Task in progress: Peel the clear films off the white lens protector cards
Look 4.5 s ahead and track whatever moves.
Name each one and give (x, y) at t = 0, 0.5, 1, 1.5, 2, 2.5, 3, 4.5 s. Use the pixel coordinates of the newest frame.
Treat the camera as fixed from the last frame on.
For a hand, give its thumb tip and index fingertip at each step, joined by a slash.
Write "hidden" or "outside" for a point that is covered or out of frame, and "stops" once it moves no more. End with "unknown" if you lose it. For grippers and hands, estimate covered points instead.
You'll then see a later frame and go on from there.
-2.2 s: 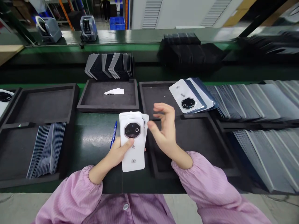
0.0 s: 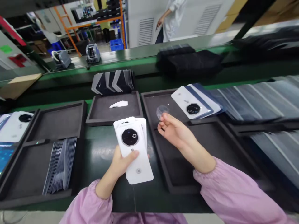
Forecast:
stack of white phone-back cards: (134, 150) (136, 152) (137, 152) (136, 153) (139, 154) (141, 154) (145, 159) (132, 150)
round clear film: (162, 113) (162, 114) (162, 115) (162, 115) (161, 115) (149, 137) (145, 144) (160, 119)
left hand: (141, 152)/(141, 151) (143, 153)/(143, 152) (143, 157)/(144, 152) (142, 154)/(143, 150) (144, 154)/(145, 151) (148, 155)/(147, 155) (152, 159)/(150, 155) (133, 146)/(133, 145)
right hand: (162, 115)/(165, 116) (161, 116)/(165, 119) (160, 117)/(164, 119) (160, 117)/(164, 119) (160, 117)/(163, 119) (149, 134)/(153, 133) (147, 140)/(148, 143) (162, 119)/(168, 114)

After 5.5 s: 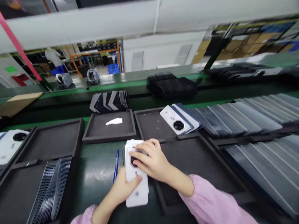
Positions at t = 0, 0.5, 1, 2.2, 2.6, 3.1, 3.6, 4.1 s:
stack of white phone-back cards: (136, 174) (131, 168) (125, 162) (124, 166) (124, 166) (125, 165) (125, 165) (136, 176)
round clear film: (135, 160) (134, 160) (159, 125) (148, 132) (148, 132) (148, 133) (148, 132) (141, 156)
right hand: (135, 158)/(130, 156) (136, 160)/(136, 163) (159, 126)/(163, 131) (148, 137)/(153, 135) (148, 138)/(153, 136) (148, 137)/(152, 136) (148, 138)/(153, 136) (143, 147)/(143, 149)

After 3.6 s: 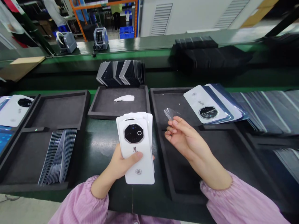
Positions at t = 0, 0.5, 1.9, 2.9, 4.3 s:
stack of white phone-back cards: (136, 148) (147, 160) (145, 152) stops
round clear film: (171, 114) (160, 142) (152, 136) hidden hidden
round clear film: hidden hidden (136, 133) (146, 136) (176, 115)
left hand: (144, 153)/(146, 148) (158, 166)/(155, 164) (146, 150)/(146, 146) (155, 163)/(150, 158) (151, 162)/(150, 155)
right hand: (170, 122)/(175, 119) (164, 133)/(163, 135) (153, 139)/(159, 127) (154, 138)/(153, 123) (177, 118)/(179, 123)

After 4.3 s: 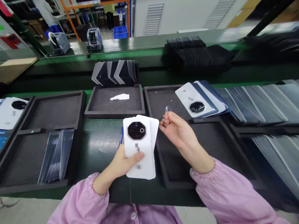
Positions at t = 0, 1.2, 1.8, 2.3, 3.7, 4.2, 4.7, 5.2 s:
stack of white phone-back cards: (140, 147) (138, 144) (138, 144) (142, 149) (144, 151) (145, 139) (140, 140) (128, 133)
round clear film: (167, 110) (167, 111) (167, 111) (161, 126) (147, 136) hidden hidden hidden
left hand: (146, 154)/(145, 149) (144, 150)/(143, 147) (144, 151)/(143, 147) (150, 153)/(144, 156) (151, 158)/(145, 160) (141, 151)/(135, 132) (144, 149)/(142, 125) (140, 141)/(119, 116)
right hand: (168, 113)/(170, 117) (167, 114)/(170, 117) (166, 113)/(170, 118) (167, 117)/(169, 118) (154, 128)/(171, 109) (129, 168)/(145, 118) (132, 155)/(130, 123) (130, 144)/(129, 131)

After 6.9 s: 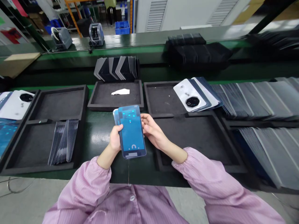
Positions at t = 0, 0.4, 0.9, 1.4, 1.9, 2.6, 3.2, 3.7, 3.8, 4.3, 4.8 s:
stack of white phone-back cards: (130, 131) (131, 131) (129, 129) (129, 129) (131, 130) (124, 128) (125, 128) (129, 124) (130, 124) (125, 127) (127, 124)
left hand: (123, 125)/(135, 123) (123, 124)/(132, 123) (120, 122)/(130, 120) (121, 122)/(131, 119) (127, 126)/(131, 122) (119, 122)/(131, 118) (121, 124)/(132, 118) (125, 121)/(124, 118) (126, 121)/(124, 118) (123, 122)/(128, 117) (127, 121)/(124, 117)
right hand: (143, 126)/(139, 118) (143, 124)/(138, 120) (144, 121)/(139, 119) (145, 120)/(140, 118) (139, 131)/(138, 119) (156, 111)/(158, 110) (155, 112)/(157, 107) (144, 124)/(145, 114) (141, 125)/(144, 113) (151, 114)/(151, 112) (147, 121)/(146, 115)

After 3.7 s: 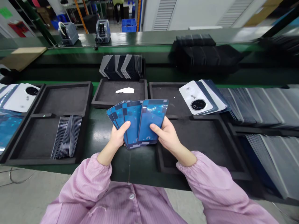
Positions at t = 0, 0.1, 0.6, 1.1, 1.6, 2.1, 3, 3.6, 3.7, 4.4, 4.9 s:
stack of white phone-back cards: (133, 123) (135, 123) (129, 126) (131, 123) (125, 124) (125, 125) (128, 125) (140, 125) (137, 134) stops
left hand: (129, 120)/(128, 116) (131, 120)/(128, 116) (127, 120)/(132, 116) (131, 120)/(128, 116) (115, 115)/(127, 114) (112, 114)/(131, 111) (114, 112)/(130, 111) (153, 140)/(118, 110) (159, 146)/(123, 114) (142, 136)/(125, 106) (140, 135)/(130, 110)
right hand: (149, 124)/(150, 114) (146, 125)/(149, 113) (156, 114)/(156, 112) (152, 121)/(151, 115) (156, 116)/(156, 111) (158, 114)/(158, 111) (154, 118)/(151, 113) (139, 133)/(144, 126) (137, 135)/(141, 131) (133, 153)/(135, 126) (131, 157)/(132, 125)

